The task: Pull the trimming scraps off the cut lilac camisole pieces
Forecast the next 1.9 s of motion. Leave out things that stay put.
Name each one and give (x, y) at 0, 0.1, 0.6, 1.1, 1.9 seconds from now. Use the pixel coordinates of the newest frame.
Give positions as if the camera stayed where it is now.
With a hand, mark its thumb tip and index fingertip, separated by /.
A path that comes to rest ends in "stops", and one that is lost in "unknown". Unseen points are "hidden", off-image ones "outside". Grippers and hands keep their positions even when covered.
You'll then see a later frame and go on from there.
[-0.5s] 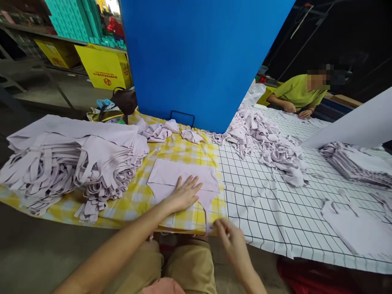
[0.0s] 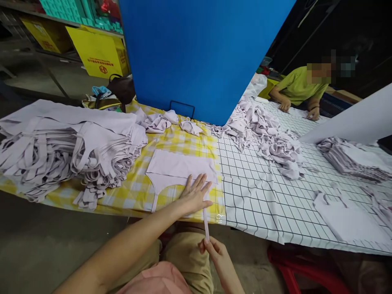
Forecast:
left hand: (212, 203)/(211, 183) (213, 203)/(211, 183) (213, 202)/(212, 184) (215, 207)/(218, 205) (209, 209)/(209, 212)
right hand: (204, 237)/(201, 250) (211, 249)/(206, 254) (241, 263)/(230, 244) (220, 219)/(220, 232) (212, 210)/(213, 210)

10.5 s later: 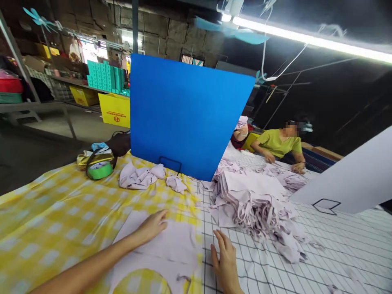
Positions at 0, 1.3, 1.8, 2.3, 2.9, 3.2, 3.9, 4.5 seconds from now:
lilac camisole piece: (160, 247) (145, 249) (141, 249) (141, 252) (139, 251) (142, 242) (150, 246) (153, 247)
lilac camisole piece: hidden hidden hidden hidden hidden hidden (218, 215) (226, 230)
left hand: (165, 225)/(170, 214) (115, 254)/(128, 234) (120, 289)/(135, 258) (120, 286)/(136, 259) (121, 288)/(136, 259) (122, 287)/(135, 259) (123, 256)/(123, 267) (121, 261)/(126, 263)
right hand: (214, 246)/(213, 233) outside outside outside (115, 282)/outside (133, 249)/(134, 246) (204, 214)/(208, 210) (236, 224)/(240, 230)

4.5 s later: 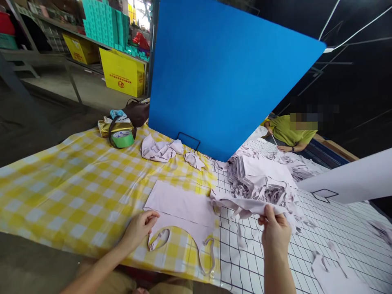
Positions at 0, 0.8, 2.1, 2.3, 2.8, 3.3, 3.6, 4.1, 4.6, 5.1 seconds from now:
lilac camisole piece: (251, 207) (269, 231) (234, 172) (243, 172) (261, 204) (273, 238) (273, 237) (276, 238) (286, 214) (268, 174)
left hand: (157, 219)/(159, 220) (205, 216)/(222, 239) unknown
right hand: (265, 204)/(265, 208) (336, 210)/(320, 200) (301, 183)/(292, 185) (309, 177)/(298, 180) (319, 216)/(309, 217) (330, 251)/(319, 250) (335, 255)/(325, 252) (340, 257)/(330, 256) (333, 221)/(327, 223) (297, 174)/(295, 177)

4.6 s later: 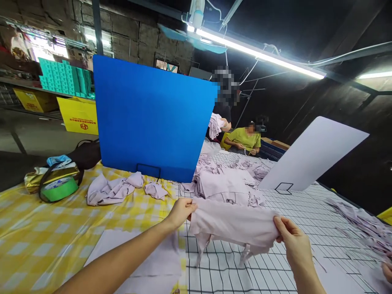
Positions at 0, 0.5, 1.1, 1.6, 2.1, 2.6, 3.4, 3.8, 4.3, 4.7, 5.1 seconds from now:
lilac camisole piece: (234, 224) (225, 184) (224, 186) (224, 185) (224, 186) (223, 184) (221, 181) stops
left hand: (202, 206)/(197, 211) (205, 181)/(205, 182) (205, 182)/(203, 182) (204, 180)/(205, 179) (204, 180)/(202, 174) (204, 176)/(203, 176) (218, 179)/(216, 176) (194, 199)/(196, 188) (84, 253)/(83, 241) (87, 288)/(101, 260) outside/(103, 268)
right hand: (273, 217)/(273, 220) (248, 177)/(249, 181) (240, 180)/(241, 180) (240, 179)/(241, 180) (239, 179)/(243, 182) (239, 178)/(243, 183) (229, 176)/(229, 175) (237, 179)/(239, 176) (182, 253)/(178, 246) outside outside

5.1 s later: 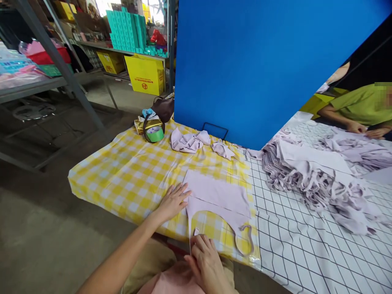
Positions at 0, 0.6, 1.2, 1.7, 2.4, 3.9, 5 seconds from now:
lilac camisole piece: (217, 199) (216, 198) (212, 196) (214, 196) (220, 201) (228, 197) (223, 201)
left hand: (186, 202)/(192, 192) (186, 203)/(192, 192) (216, 228)/(225, 215) (220, 217)/(215, 227) (201, 202)/(203, 200) (205, 194)/(201, 196) (194, 197)/(200, 198)
right hand: (190, 253)/(190, 259) (205, 268)/(208, 281) (227, 231)/(222, 234) (225, 210)/(221, 211) (214, 209)/(209, 210) (205, 190)/(205, 192) (197, 243)/(187, 238)

